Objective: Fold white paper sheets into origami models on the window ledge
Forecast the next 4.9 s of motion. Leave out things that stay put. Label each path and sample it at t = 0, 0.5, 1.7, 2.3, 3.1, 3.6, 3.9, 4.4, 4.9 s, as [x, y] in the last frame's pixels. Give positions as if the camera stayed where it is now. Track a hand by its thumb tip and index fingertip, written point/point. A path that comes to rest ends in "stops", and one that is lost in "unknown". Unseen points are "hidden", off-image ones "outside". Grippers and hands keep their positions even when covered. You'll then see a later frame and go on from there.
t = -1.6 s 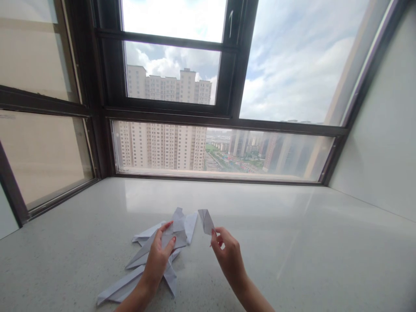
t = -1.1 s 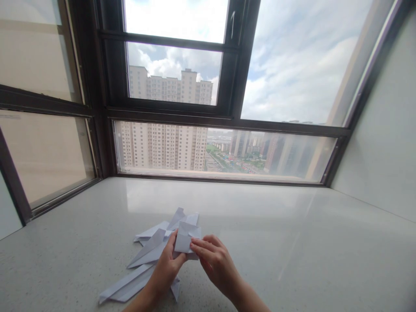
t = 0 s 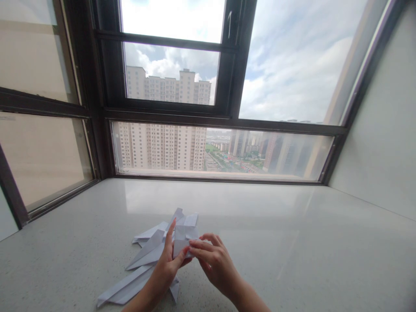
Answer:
square folded white paper: [185, 234] [185, 235] [192, 251] [195, 259] [195, 254] [194, 252] [194, 253] [194, 253] [191, 249]
small square folded white paper: [183, 246] [184, 246] [192, 251] [195, 259] [195, 254] [194, 252] [194, 253] [194, 253] [191, 249]
left hand: [187, 247]/[173, 223] [188, 248]/[190, 233] [195, 259]/[199, 247] [197, 267]/[201, 258] [198, 263]/[203, 259] [197, 261]/[203, 256] [196, 259]/[196, 246] [197, 261]/[200, 244] [196, 258]/[197, 242]
right hand: [196, 255]/[185, 253] [198, 258]/[185, 253] [202, 240]/[197, 236] [197, 248]/[191, 235] [203, 238]/[203, 251] [205, 235]/[206, 248] [205, 236]/[207, 248] [205, 235]/[207, 249] [198, 244]/[198, 249]

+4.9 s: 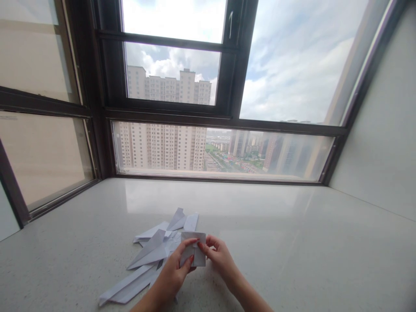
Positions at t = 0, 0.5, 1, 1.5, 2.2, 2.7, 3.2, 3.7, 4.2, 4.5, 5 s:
square folded white paper: [193, 249] [233, 217] [241, 215] stops
small square folded white paper: [193, 249] [233, 217] [241, 215] stops
white origami boat: [191, 223] [191, 223] [191, 223] [191, 223] [189, 222] [185, 239] [184, 237] [197, 242] [196, 245] [196, 245] [198, 242]
white origami boat: [128, 285] [128, 285] [128, 285] [128, 285] [128, 285] [128, 285] [128, 285] [128, 285] [128, 285] [131, 286] [145, 262]
left hand: [197, 258]/[198, 242] [197, 267]/[203, 254] [199, 272]/[209, 263] [194, 279]/[208, 278] [193, 295]/[211, 294] [191, 243]/[199, 244] [183, 235]/[195, 250] [184, 242]/[169, 261] [142, 284]/[138, 269] [139, 283]/[144, 263] [156, 251]/[159, 238]
right hand: [199, 244]/[199, 249] [238, 214]/[238, 218] [246, 212]/[245, 212] [245, 206]/[245, 200] [194, 236]/[196, 237] [207, 242]/[198, 240] [210, 238]/[202, 233] [204, 243]/[204, 251] [203, 242]/[205, 251] [203, 242]/[205, 252] [207, 239]/[208, 247]

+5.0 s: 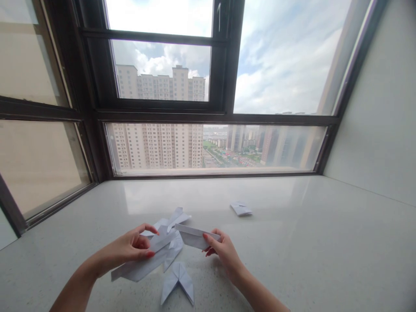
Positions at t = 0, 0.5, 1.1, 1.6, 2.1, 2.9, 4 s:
white origami boat: [196, 237] [196, 250] [195, 254] [194, 255] [192, 254] [191, 256] [201, 232]
white origami boat: [143, 261] [187, 255] [192, 256] [192, 257] [192, 255] [190, 257] [201, 232]
left hand: [156, 249]/[159, 237] [187, 250]/[187, 247] [190, 253]/[192, 247] [190, 253]/[193, 252] [189, 251]/[191, 252] [188, 254]/[188, 258] [151, 243]/[167, 236]
right hand: [206, 235]/[208, 242] [196, 249]/[200, 249] [201, 254]/[201, 254] [202, 255]/[200, 254] [208, 232]/[200, 254] [196, 251]/[199, 255] [211, 229]/[209, 234]

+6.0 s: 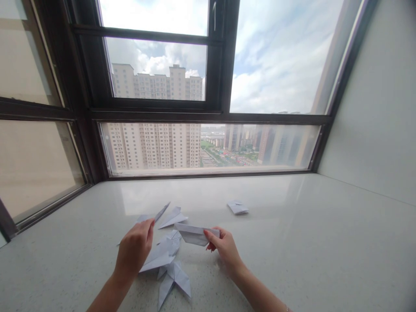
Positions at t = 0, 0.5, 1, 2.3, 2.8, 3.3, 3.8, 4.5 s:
white origami boat: [196, 235] [199, 249] [191, 255] [190, 239] [192, 247] stops
white origami boat: [196, 235] [199, 249] [191, 255] [190, 239] [192, 247] stops
white origami boat: [156, 218] [197, 243] [190, 255] [190, 241] [192, 247] stops
white origami butterfly: [174, 279] [174, 279] [174, 279] [155, 279] [164, 275] stops
left hand: [153, 227]/[154, 223] [190, 262]/[200, 249] [184, 259]/[189, 247] [156, 255]/[171, 227] [178, 252]/[187, 245] [177, 253]/[187, 241] [176, 251]/[188, 237] [181, 246]/[185, 245]
right hand: [206, 231]/[206, 237] [199, 247]/[196, 253] [197, 252]/[195, 255] [201, 236]/[203, 241] [199, 247]/[199, 249] [197, 247]/[194, 248] [200, 241]/[190, 237] [199, 239]/[199, 245]

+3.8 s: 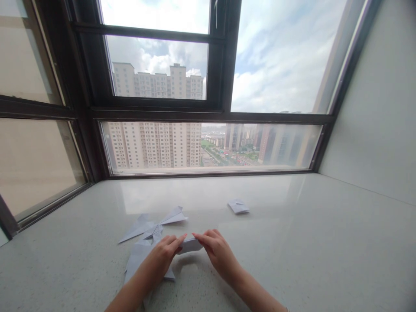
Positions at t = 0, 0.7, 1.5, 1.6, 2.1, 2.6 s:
white origami boat: [190, 244] [192, 245] [190, 240] [191, 240] [230, 225] [246, 222]
white origami boat: [190, 244] [192, 245] [190, 240] [191, 240] [230, 225] [246, 222]
white origami boat: [190, 244] [192, 245] [190, 240] [191, 240] [230, 225] [246, 222]
left hand: [178, 249]/[190, 236] [182, 245]/[186, 244] [183, 237]/[179, 249] [184, 237]/[182, 248] [181, 233]/[184, 238] [183, 236]/[185, 240]
right hand: [202, 240]/[192, 235] [200, 238]/[200, 243] [202, 235]/[201, 230] [200, 239]/[201, 236] [237, 222]/[241, 221] [256, 222]/[256, 213]

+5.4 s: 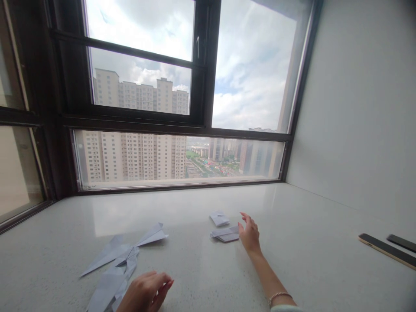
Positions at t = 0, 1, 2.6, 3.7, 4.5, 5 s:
white paper airplane: [107, 289] hidden hidden [151, 256] [164, 276] [167, 273]
white paper airplane: [108, 255] hidden [183, 246] [182, 246] [177, 263] [179, 266]
right hand: [242, 225]/[239, 214] [202, 259]/[195, 267] [186, 248]/[186, 258] [183, 251]/[183, 264] [178, 272]/[171, 277] [179, 267]/[173, 274]

